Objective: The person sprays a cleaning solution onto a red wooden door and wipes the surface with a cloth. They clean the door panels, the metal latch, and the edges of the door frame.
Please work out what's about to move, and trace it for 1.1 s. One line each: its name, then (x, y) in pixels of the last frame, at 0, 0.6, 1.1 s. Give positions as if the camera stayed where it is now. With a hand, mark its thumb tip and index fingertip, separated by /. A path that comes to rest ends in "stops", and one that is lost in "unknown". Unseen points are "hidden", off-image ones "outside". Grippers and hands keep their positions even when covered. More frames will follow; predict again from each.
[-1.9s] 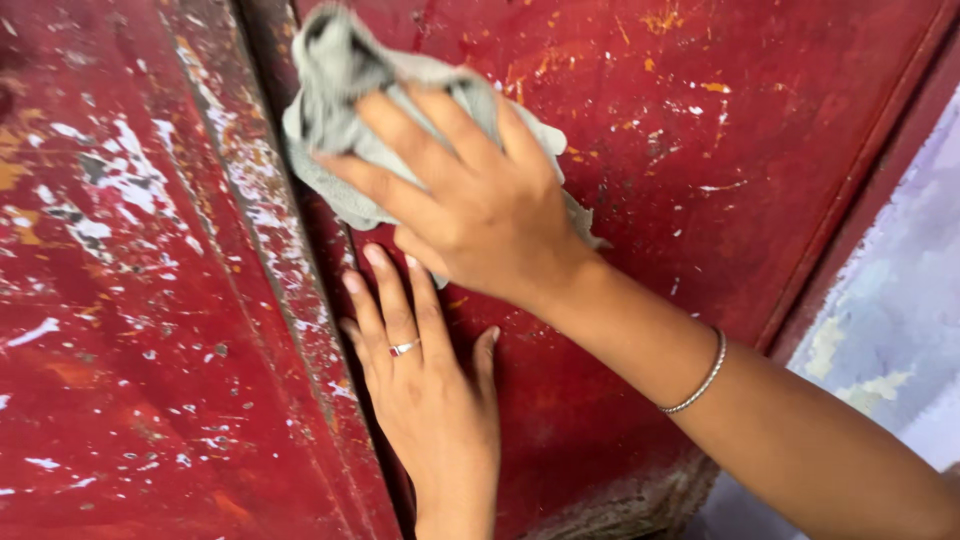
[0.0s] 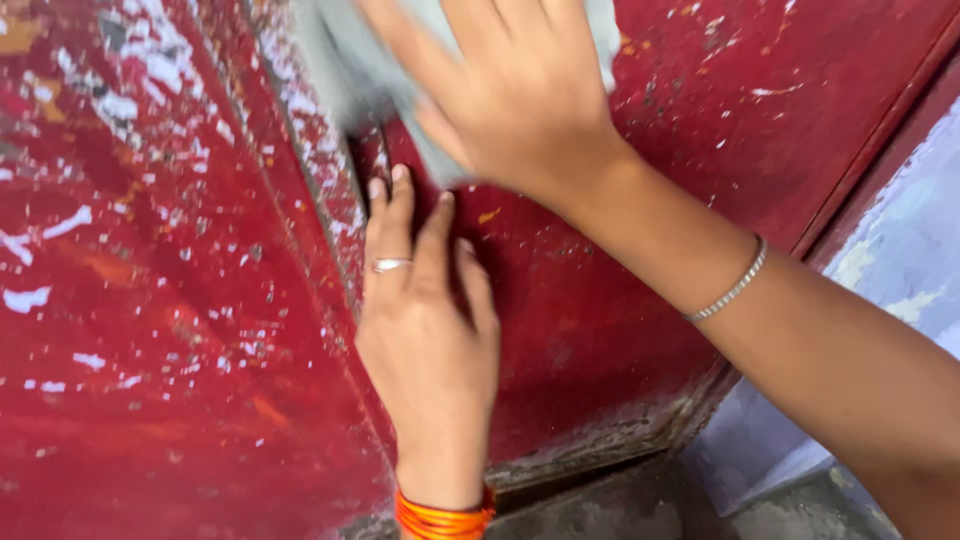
grey-green cleaning cloth: (442, 60) (479, 268) (469, 330)
left hand: (461, 251)/(440, 198) (308, 281)/(333, 252) (298, 289)/(319, 259)
right hand: (452, 91)/(380, 8) (442, 295)/(418, 266) (443, 361)/(429, 345)

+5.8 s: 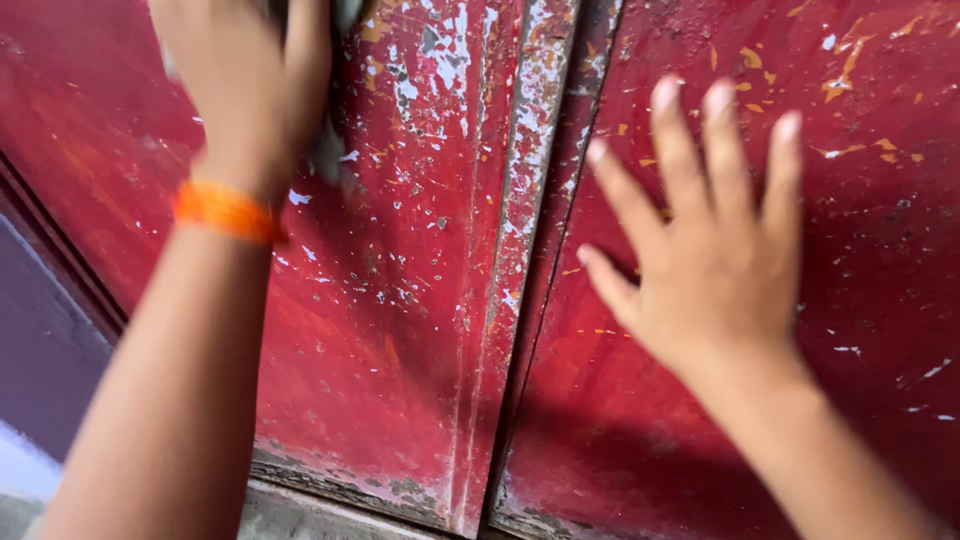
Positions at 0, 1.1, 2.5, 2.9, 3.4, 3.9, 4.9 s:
grey-green cleaning cloth: (278, 52) (447, 243) (350, 399) (433, 367) (440, 272) (534, 27) hidden
left hand: (291, 17)/outside (530, 301)/(515, 243) (390, 401)/(337, 373) (481, 391)/(446, 344) (496, 316)/(479, 262) (580, 121)/(653, 38) unknown
right hand: (581, 245)/(597, 143) (583, 382)/(618, 306) (513, 444)/(520, 385) (517, 432)/(529, 368) (516, 333)/(505, 293) (513, 360)/(503, 347) unknown

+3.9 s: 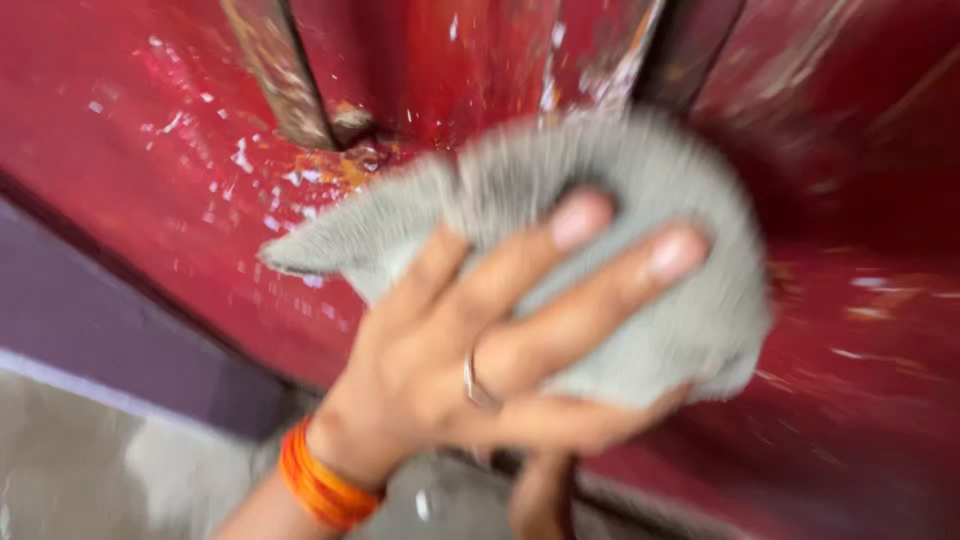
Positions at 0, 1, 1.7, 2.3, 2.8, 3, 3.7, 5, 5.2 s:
grey-green cleaning cloth: (578, 255) hidden hidden hidden hidden hidden outside hidden hidden

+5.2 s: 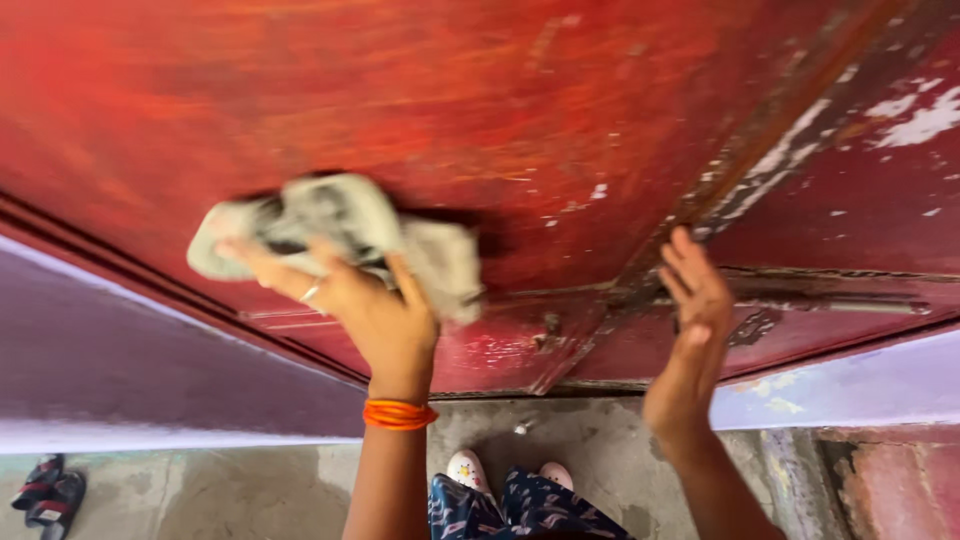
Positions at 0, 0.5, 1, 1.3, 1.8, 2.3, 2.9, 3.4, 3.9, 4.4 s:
grey-green cleaning cloth: (338, 240) (509, 252) (587, 202) (583, 274) (569, 282) (552, 252) (582, 277) (585, 280) (558, 270) (458, 273)
left hand: (397, 250)/(310, 217) (582, 265)/(547, 220) (649, 229)/(656, 215) (645, 298)/(670, 261) (630, 302)/(647, 255) (603, 265)/(637, 240) (628, 300)/(666, 266) (546, 305)/(547, 277) (391, 314)/(316, 241) (362, 359)/(268, 305)
right hand: (710, 332)/(691, 251) (758, 343)/(709, 260) (764, 351)/(726, 270) (772, 343)/(758, 274) (781, 345)/(764, 298) (796, 346)/(783, 320) (711, 324)/(713, 296) (522, 331)/(581, 276) (496, 297)/(483, 273) (421, 307)/(397, 281)

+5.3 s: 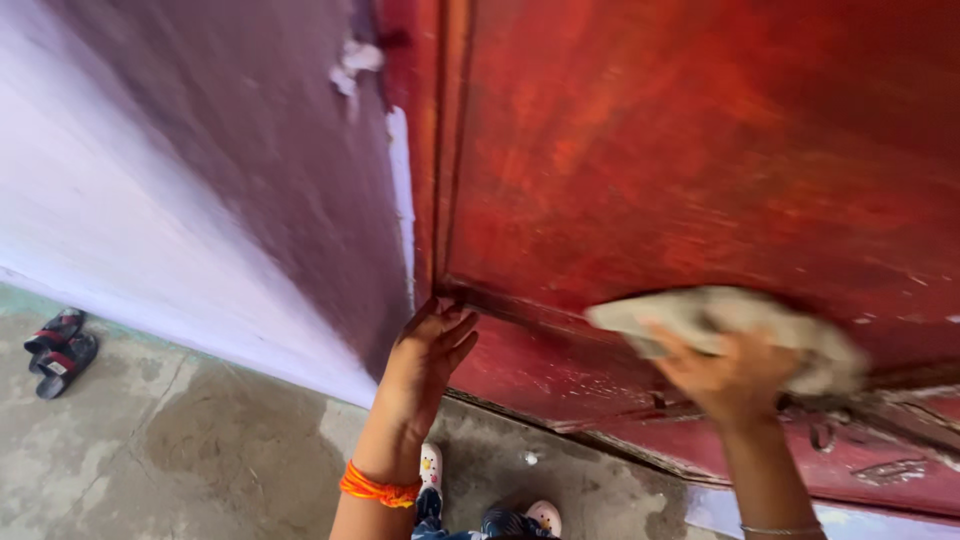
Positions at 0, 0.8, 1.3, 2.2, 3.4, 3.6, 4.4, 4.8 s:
grey-green cleaning cloth: (730, 337) (490, 281) (577, 191) (659, 279) (914, 344) (769, 355) (933, 384) (787, 275)
left hand: (444, 317)/(440, 294) (439, 345)/(451, 329) (437, 317)/(444, 307) (467, 322)/(451, 271) (527, 275)/(516, 232) (578, 297)/(571, 235) (534, 271)/(466, 209) (577, 305)/(580, 244)
right hand: (651, 333)/(665, 304) (420, 292)/(424, 271) (469, 218)/(475, 177) (598, 264)/(642, 249) (814, 312)/(932, 356) (710, 327)/(800, 378) (852, 351)/outside (751, 266)/(860, 295)

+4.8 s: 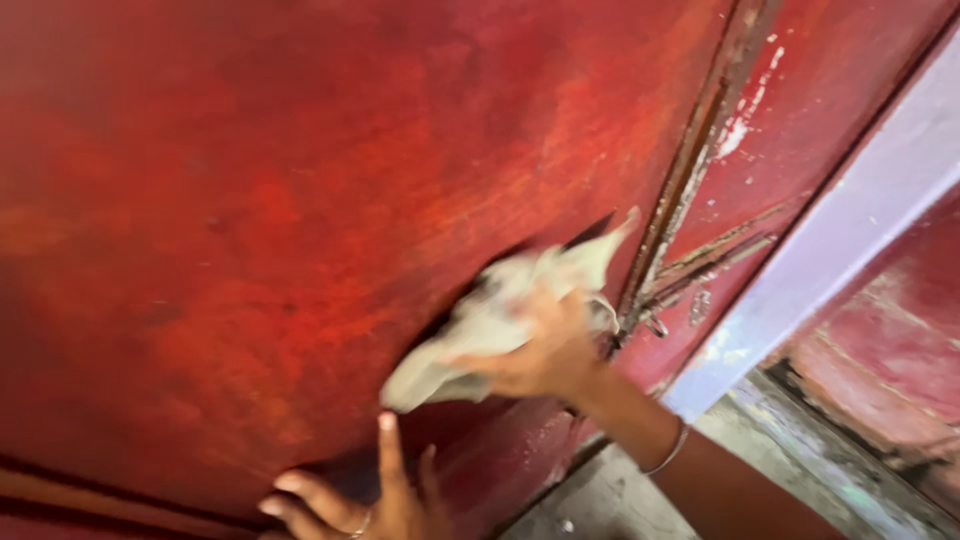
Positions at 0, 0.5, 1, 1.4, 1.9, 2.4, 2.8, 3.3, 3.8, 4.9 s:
grey-green cleaning cloth: (513, 315) (476, 309) (590, 220) (526, 287) (525, 276) (604, 166) (631, 145) (648, 123) (242, 416) (277, 273)
left hand: (438, 445)/(390, 418) (421, 450)/(386, 425) (445, 439)/(424, 425) (579, 335)/(550, 302) (583, 282)/(562, 261) (652, 178)/(655, 150) (676, 148)/(687, 108) (659, 157)/(698, 101) (269, 398)/(136, 474) (324, 298)/(228, 250)
right hand: (497, 318)/(546, 304) (415, 387)/(417, 328) (534, 282)/(592, 211) (558, 314)/(581, 310) (617, 290)/(603, 256) (696, 204)/(714, 146) (689, 193)/(689, 157) (693, 180)/(675, 160) (681, 158)/(687, 167) (759, 157)/(681, 165)

